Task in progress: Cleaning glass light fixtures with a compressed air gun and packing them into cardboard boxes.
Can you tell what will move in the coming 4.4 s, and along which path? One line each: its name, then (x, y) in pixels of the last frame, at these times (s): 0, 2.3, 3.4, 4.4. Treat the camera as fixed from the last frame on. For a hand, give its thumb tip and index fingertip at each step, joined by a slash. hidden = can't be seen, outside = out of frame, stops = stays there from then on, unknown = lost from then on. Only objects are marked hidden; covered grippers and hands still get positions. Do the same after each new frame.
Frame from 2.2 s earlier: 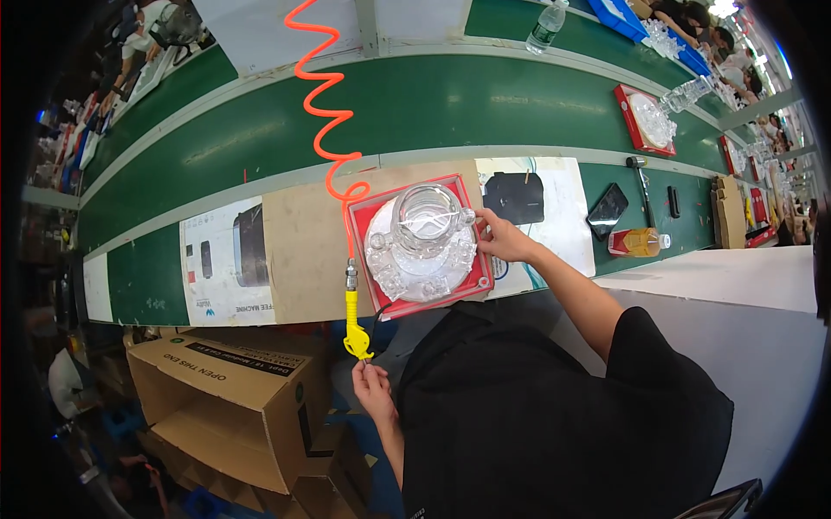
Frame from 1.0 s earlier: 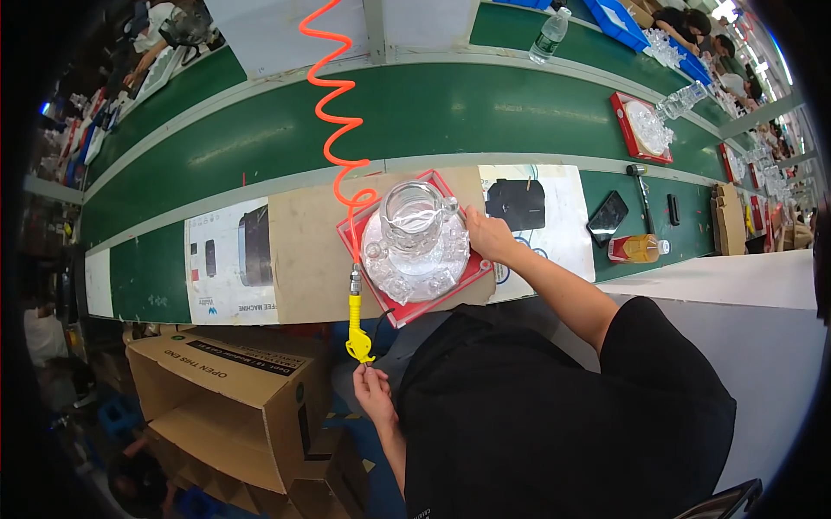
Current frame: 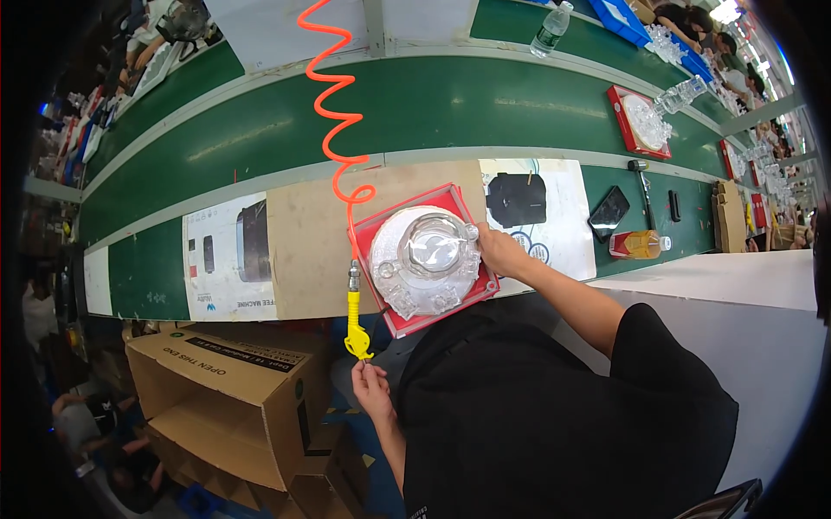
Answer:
right hand: (482, 244)/(485, 236) (479, 244)/(482, 239) (493, 263)/(494, 271) (548, 319)/(547, 318)

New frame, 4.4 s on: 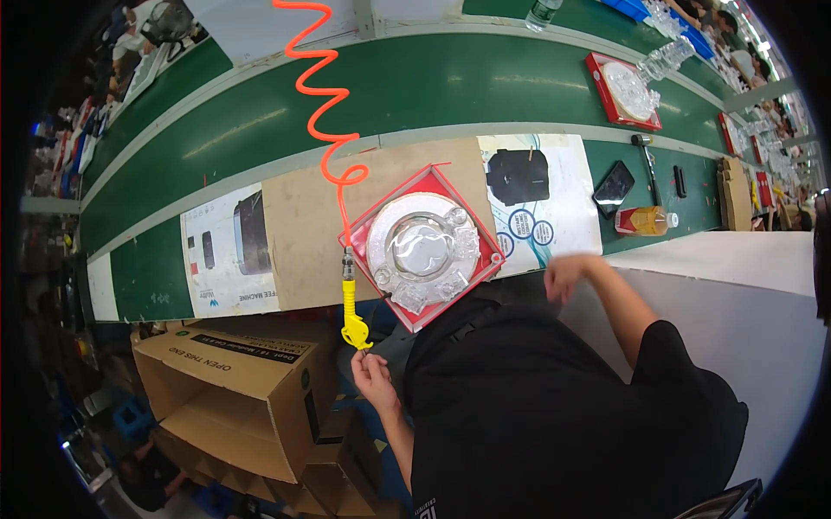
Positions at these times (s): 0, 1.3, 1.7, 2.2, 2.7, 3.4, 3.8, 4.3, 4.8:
glass light fixture on red square base: (422, 248) (409, 249) (407, 239) (415, 224) (414, 217) (372, 157) (378, 131) stops
yellow air gun with orange coiled hose: (352, 315) (365, 168) (358, 168) (336, 214) (353, 195) (246, 162) (259, 107) (491, 69) outside
left hand: (369, 354)/(368, 346) (388, 221)/(384, 213) (375, 216)/(372, 211) (395, 253)/(370, 247) (401, 247)/(388, 237) (292, 188)/(295, 194) (360, 205)/(347, 202) (427, 223)/(409, 195) (403, 221)/(376, 186)
right hand: (554, 299)/(554, 298) (419, 224)/(406, 167) (410, 227)/(389, 158) (454, 280)/(439, 251) (443, 267)/(434, 248) (403, 197)/(394, 170) (406, 110)/(347, 62) outside outside

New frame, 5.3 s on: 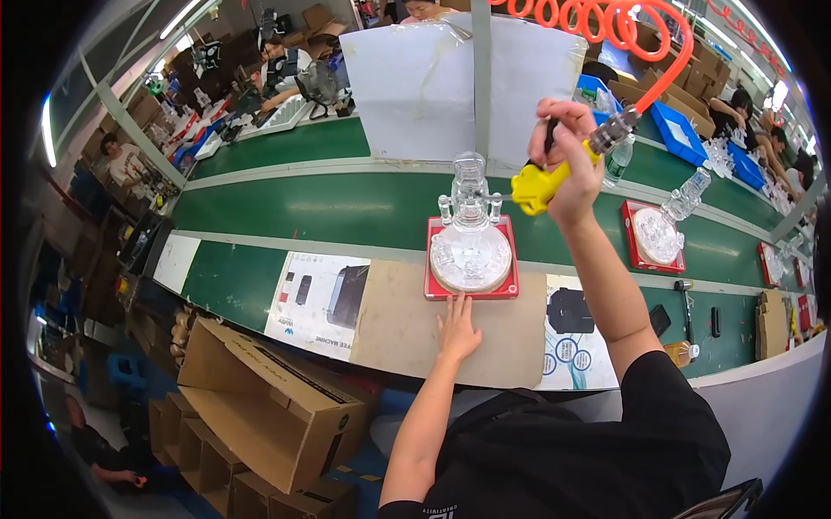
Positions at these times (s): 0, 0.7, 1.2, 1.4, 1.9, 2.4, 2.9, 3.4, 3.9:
yellow air gun with orange coiled hose: (548, 182) (531, 231) (517, 239) (513, 245) (511, 244) (514, 240) (513, 243) (509, 252) (507, 265)
right hand: (556, 134)/(550, 114) (528, 195)/(526, 182) (511, 206)/(512, 198) (510, 208)/(511, 205) (506, 208)/(507, 210) (516, 203)/(516, 204) (518, 202)/(517, 202) (496, 217)/(504, 217) (498, 235)/(510, 226)

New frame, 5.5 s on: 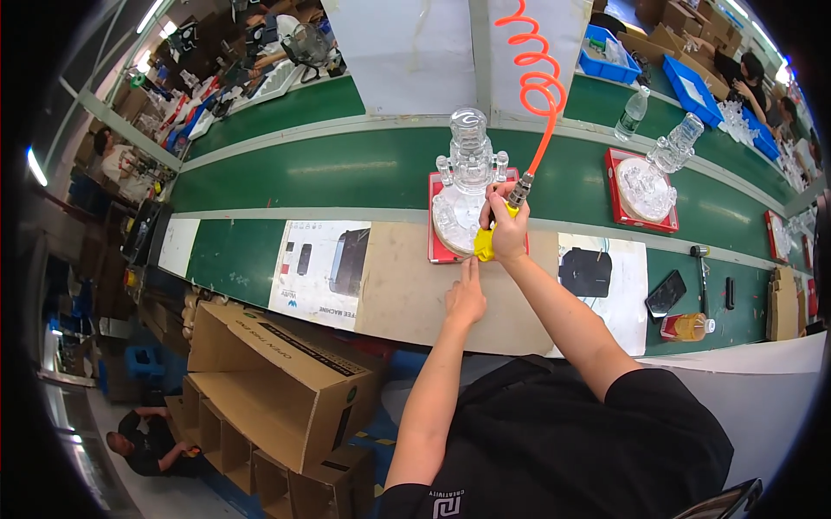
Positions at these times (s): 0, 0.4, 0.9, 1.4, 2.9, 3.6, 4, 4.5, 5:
glass light fixture on red square base: (473, 209) (473, 209) (473, 209) (473, 209) (413, 370) (293, 467) (175, 416) (205, 407) (218, 400)
yellow air gun with orange coiled hose: (491, 236) (539, 227) (561, 184) (541, 146) (527, 297) (528, 290) (538, 289) (354, 384) (358, 395)
left hand: (478, 298)/(471, 257) (477, 297)/(472, 256) (481, 298)/(474, 257) (477, 298)/(473, 260) (432, 384)/(426, 381) (384, 335)/(341, 332) outside/(132, 513) (151, 436)/(149, 439) (167, 412)/(166, 416)
right hand: (495, 194)/(499, 196) (550, 186)/(554, 189) (569, 145)/(572, 147) (558, 115)/(559, 118) (494, 274)/(499, 265) (505, 252)/(506, 249) (517, 258)/(513, 251) (326, 393)/(303, 372) (339, 400)/(326, 388)

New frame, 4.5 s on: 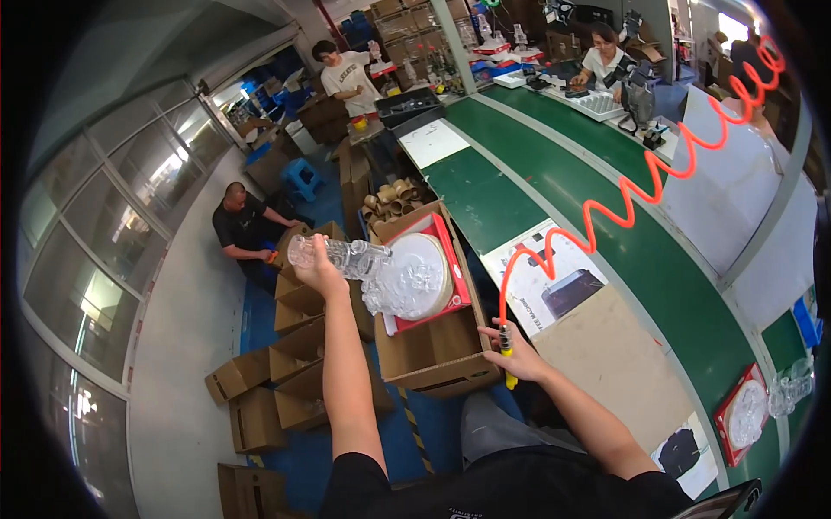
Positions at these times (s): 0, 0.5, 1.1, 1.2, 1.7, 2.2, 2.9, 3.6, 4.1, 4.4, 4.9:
glass light fixture on red square base: (408, 274) (410, 283) (426, 297) (434, 305) hidden hidden hidden hidden hidden hidden (466, 300)
yellow air gun with orange coiled hose: (510, 368) (503, 377) (492, 374) (498, 382) (472, 358) (545, 372) (692, 425) hidden hidden (788, 380) (758, 362)
glass light fixture on red square base: (749, 413) (749, 413) (749, 413) (749, 413) (749, 413) (749, 413) (749, 413) (749, 413) (749, 413) (747, 393) (710, 384)
left hand: (315, 237)/(306, 236) (339, 237)/(332, 238) (406, 253)/(391, 254) (421, 270)/(403, 270) (414, 273)/(405, 257) (498, 348)/(499, 315) (565, 432)/(581, 412) (509, 427)/(512, 425) (508, 428)/(510, 425) (514, 425)/(517, 421) (618, 419)/(639, 395)
right hand: (487, 355)/(485, 326) (485, 367)/(486, 351) (475, 370)/(472, 355) (483, 380)/(481, 362) (461, 356)/(466, 341) (536, 358)/(542, 339) (698, 395)/(698, 386) unknown

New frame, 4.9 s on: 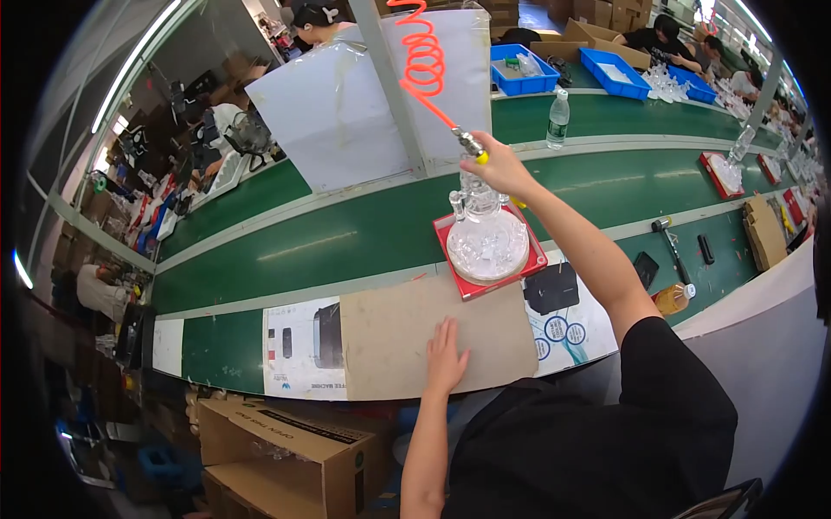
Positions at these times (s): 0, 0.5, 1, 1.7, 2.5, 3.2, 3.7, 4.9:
yellow air gun with orange coiled hose: (497, 176) (529, 136) (518, 79) (455, 78) (486, 101) (514, 149) (511, 194) (525, 244)
left hand: (467, 348)/(454, 320) (481, 325)/(471, 288) (482, 330)/(471, 293) (467, 327)/(460, 289) unknown
right hand: (461, 165)/(472, 137) (526, 76)/(513, 77) (512, 15)/(502, 24) (453, 33)/(461, 38) (477, 59)/(483, 70) (505, 104)/(508, 115) (521, 138)/(514, 147) (517, 208)/(523, 196)

